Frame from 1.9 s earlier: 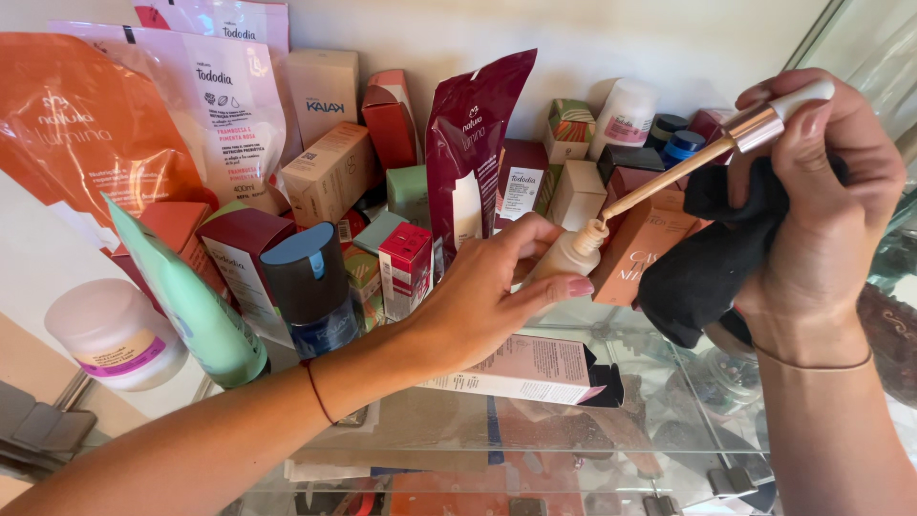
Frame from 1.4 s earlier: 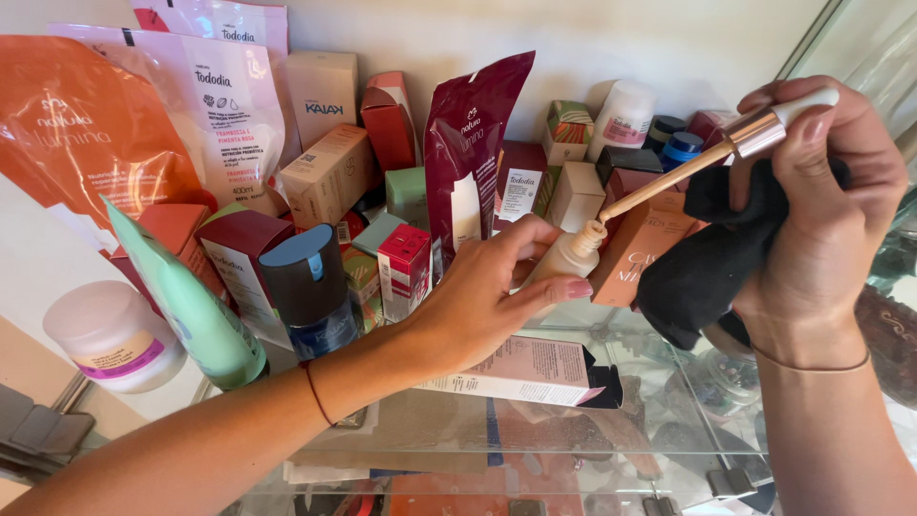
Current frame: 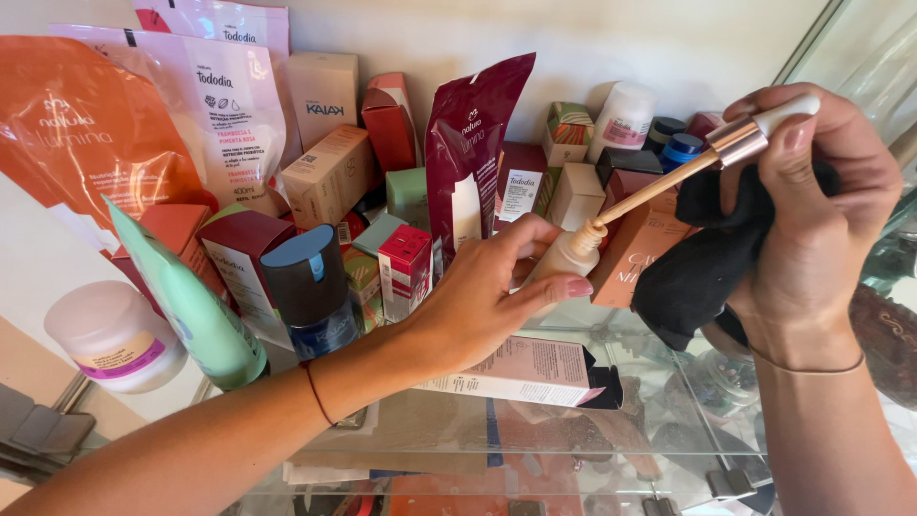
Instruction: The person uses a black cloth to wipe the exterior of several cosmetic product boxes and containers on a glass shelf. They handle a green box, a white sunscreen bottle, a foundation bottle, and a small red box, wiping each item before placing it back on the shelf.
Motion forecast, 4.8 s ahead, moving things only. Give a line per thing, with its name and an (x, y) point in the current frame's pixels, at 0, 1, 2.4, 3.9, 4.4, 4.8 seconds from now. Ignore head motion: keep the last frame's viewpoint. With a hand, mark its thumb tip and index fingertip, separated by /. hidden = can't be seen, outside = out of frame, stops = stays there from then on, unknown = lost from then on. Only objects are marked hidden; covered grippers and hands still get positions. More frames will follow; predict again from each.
black cloth: (696, 269) (663, 299) (660, 305) (634, 306) stops
white and rose-gold dropper cap: (735, 143) (598, 221) (600, 233) (597, 244) (600, 235) (586, 233)
left hand: (590, 297)/(576, 268) (592, 290)/(579, 260) (593, 301)/(575, 269) (596, 318)/(561, 269) (601, 315)/(563, 266) (593, 308)/(550, 264)
right hand: (787, 132)/(755, 122) (627, 222)/(614, 176) (604, 251)/(615, 175) (609, 266)/(622, 181) (612, 252)/(606, 174) (593, 251)/(640, 190)

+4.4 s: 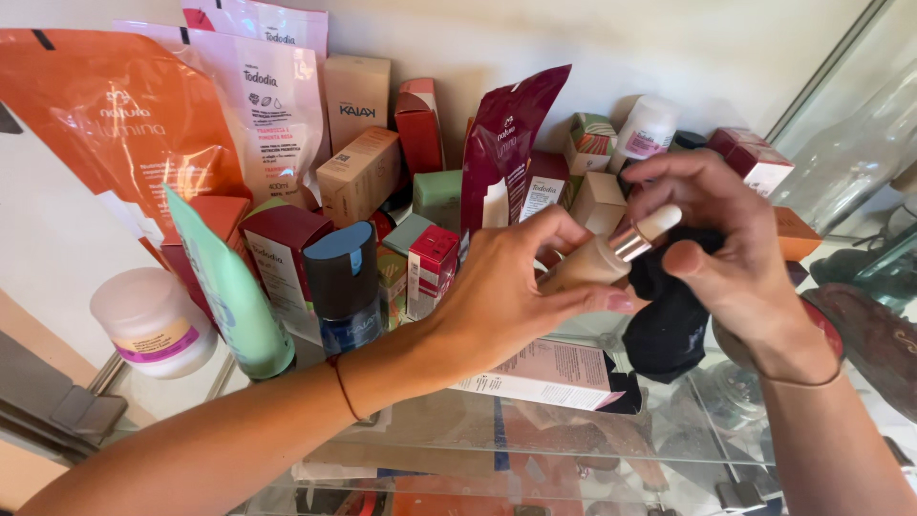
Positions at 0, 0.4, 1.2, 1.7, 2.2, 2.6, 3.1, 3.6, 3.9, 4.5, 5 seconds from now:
black cloth: (668, 311) (662, 308) (649, 307) (648, 320) (642, 333) (664, 302) (691, 292) (721, 283) (725, 287) (725, 286) (690, 317)
beige foundation bottle: (582, 271) (573, 270) (580, 269) (579, 273) (574, 271) (609, 244) (645, 235) (680, 214) (692, 209) (693, 207) (628, 226)
white and rose-gold dropper cap: (630, 242) (617, 239) (623, 237) (618, 236) (613, 232) (666, 197) (711, 174) (753, 150) (775, 138) (785, 157) (651, 214)
cream and pink Una foundation box: (542, 373) (542, 373) (542, 373) (542, 373) (542, 373) (542, 373) (542, 373) (585, 340) (584, 298) (573, 279) (588, 265)
left hand: (633, 319)/(593, 271) (623, 313)/(579, 269) (629, 310)/(583, 271) (633, 316)/(585, 271) (629, 315)/(579, 268) (621, 285)/(623, 233) (639, 315)/(602, 205) (582, 371)/(610, 301) (599, 323)/(621, 264) (605, 286)/(604, 240) (613, 288)/(617, 213)
right hand: (643, 259)/(638, 184) (623, 257)/(673, 200) (634, 239)/(633, 189) (624, 254)/(648, 197) (611, 257)/(654, 224) (665, 214)/(705, 208) (728, 187)/(761, 197) (778, 146)/(790, 145) (801, 136)/(792, 113) (814, 156)/(818, 129) (646, 229)/(660, 204)

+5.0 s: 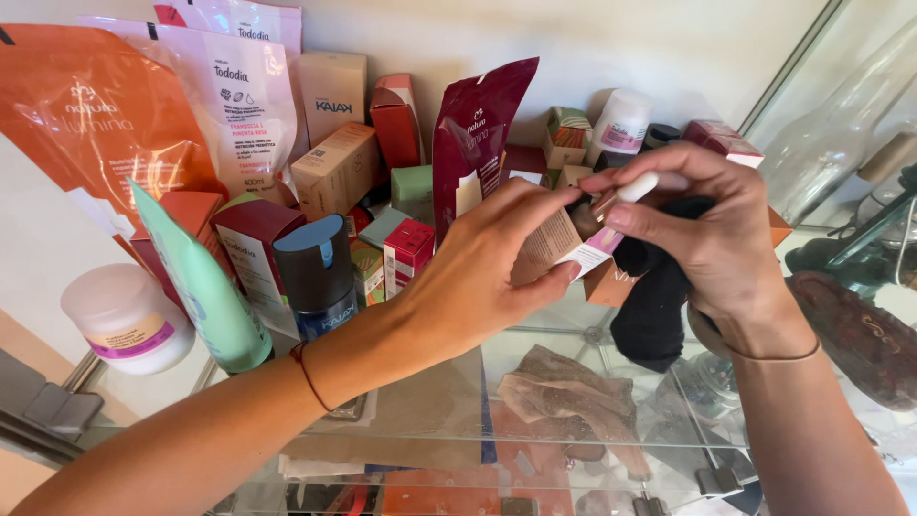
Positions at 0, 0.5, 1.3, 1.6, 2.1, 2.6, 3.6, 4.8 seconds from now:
black cloth: (653, 301) (652, 304) (669, 304) (630, 306) (619, 312) (623, 293) (570, 268) (549, 336)
cream and pink Una foundation box: (552, 251) (547, 251) (539, 256) (545, 258) (540, 256) (544, 251) (522, 273) (564, 222)
left hand: (579, 274)/(582, 201) (578, 272)/(580, 191) (562, 242)/(549, 200) (576, 261)/(554, 203) (577, 263)/(543, 185) (574, 278)/(532, 221) (538, 206)/(542, 227) (532, 206)/(582, 251)
right hand: (611, 216)/(623, 192) (606, 216)/(598, 205) (637, 190)/(621, 156) (600, 222)/(580, 199) (585, 234)/(558, 211) (616, 212)/(606, 167) (574, 237)/(548, 198) (538, 313)/(517, 297)

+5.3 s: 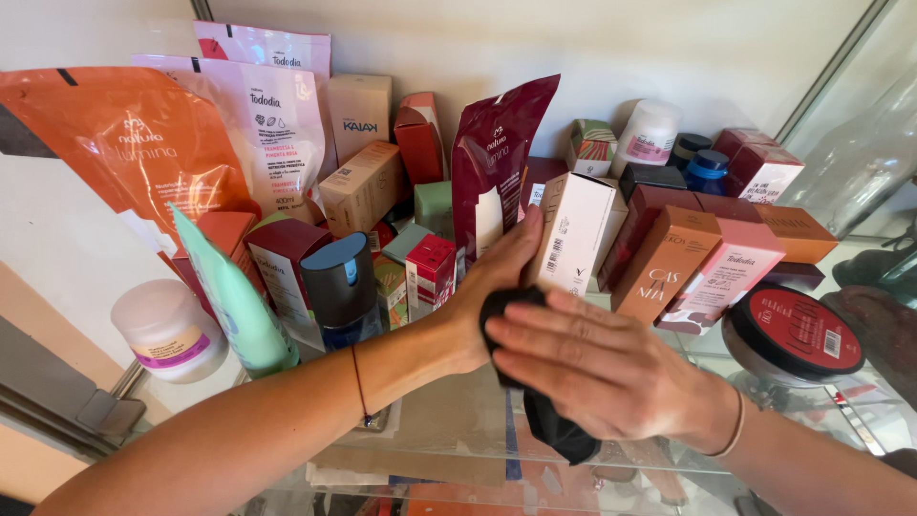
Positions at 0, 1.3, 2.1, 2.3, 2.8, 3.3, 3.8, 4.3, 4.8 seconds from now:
black cloth: (545, 401) (605, 382) (624, 368) (630, 346) (713, 272) (748, 292) (728, 270) (743, 148) (595, 352)
cream and pink Una foundation box: (569, 247) (588, 253) (571, 238) (541, 209) (594, 243) (602, 239) (602, 239) (621, 224) (621, 224)
left hand: (535, 218)/(576, 238) (593, 311)/(576, 212) (580, 297)/(560, 189) (557, 263)/(530, 157) (621, 307)/(587, 210) (612, 316)/(560, 196) (598, 381)/(590, 264) (604, 382)/(587, 266) (593, 376)/(570, 283)
right hand: (528, 391)/(499, 367) (589, 284)/(557, 263) (585, 280)/(557, 276) (604, 259)/(570, 280) (636, 327)/(628, 164) (617, 243)/(620, 190) (621, 233)/(614, 179) (683, 144)/(684, 119) (558, 274)/(546, 212)

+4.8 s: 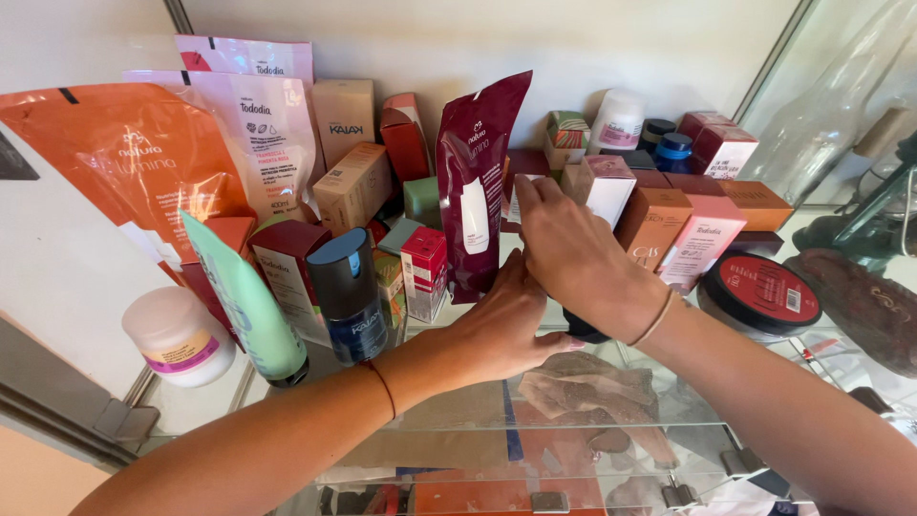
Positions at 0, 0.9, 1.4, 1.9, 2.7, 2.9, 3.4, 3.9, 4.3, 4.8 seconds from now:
black cloth: (583, 327) (646, 309) (699, 294) (635, 353) (624, 359) (625, 358) (626, 349) (620, 334) (616, 314) (610, 330)
small red box: (424, 274) (437, 300) (594, 247) (549, 282) (546, 293) (543, 287) (547, 280) (534, 281) (535, 302) (532, 313)
left hand: (583, 348)/(556, 265) (577, 345)/(563, 330) (669, 413)/(617, 384) (528, 308)/(552, 263) (535, 306)/(544, 282) (531, 301)/(542, 274) (547, 300)/(565, 245) (566, 311)/(580, 241) (570, 326)/(565, 280) (569, 350)/(565, 273)
right hand: (545, 257)/(529, 200) (482, 285)/(428, 285) (623, 275)/(628, 222) (574, 302)/(563, 269) (566, 296)/(542, 267) (570, 296)/(548, 264) (583, 289)/(564, 259) (588, 294)/(580, 251) (571, 325)/(579, 295) (571, 342)/(573, 319)

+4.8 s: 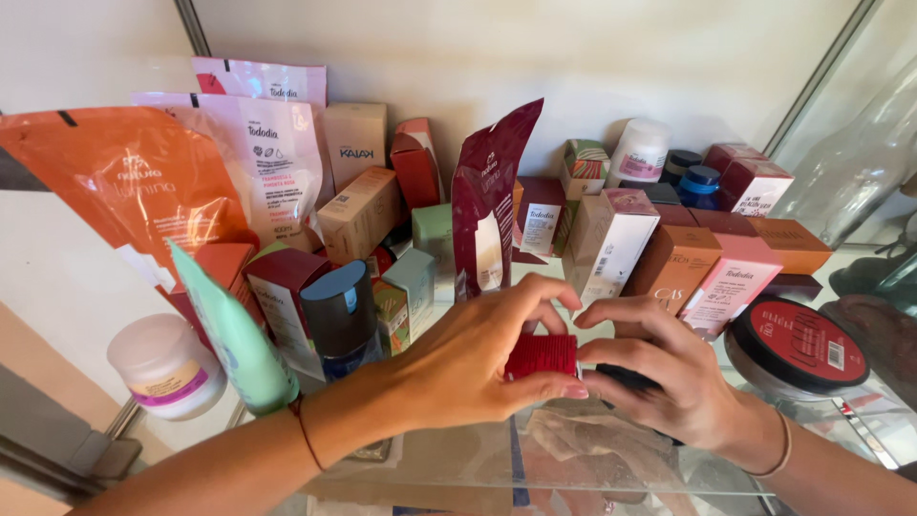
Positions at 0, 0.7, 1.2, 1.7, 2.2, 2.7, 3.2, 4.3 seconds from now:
black cloth: (626, 380) (619, 380) (617, 372) (645, 378) (631, 383) (624, 399) (622, 388) (665, 366)
small red box: (540, 360) (545, 366) (543, 362) (544, 335) (541, 331) (547, 344) (553, 348) (537, 364)
left hand: (580, 402)/(578, 315) (584, 392)/(579, 348) (580, 371)/(575, 352) (576, 376)/(566, 311) (565, 367)/(557, 316) (565, 381)/(563, 321) (569, 377)/(582, 307) (572, 375)/(559, 282)
right hand: (583, 390)/(586, 365) (577, 392)/(591, 373) (576, 388)/(585, 366) (585, 392)/(613, 373) (593, 369)/(581, 362) (587, 358)/(564, 332) (583, 367)/(575, 335) (666, 287)/(670, 290)

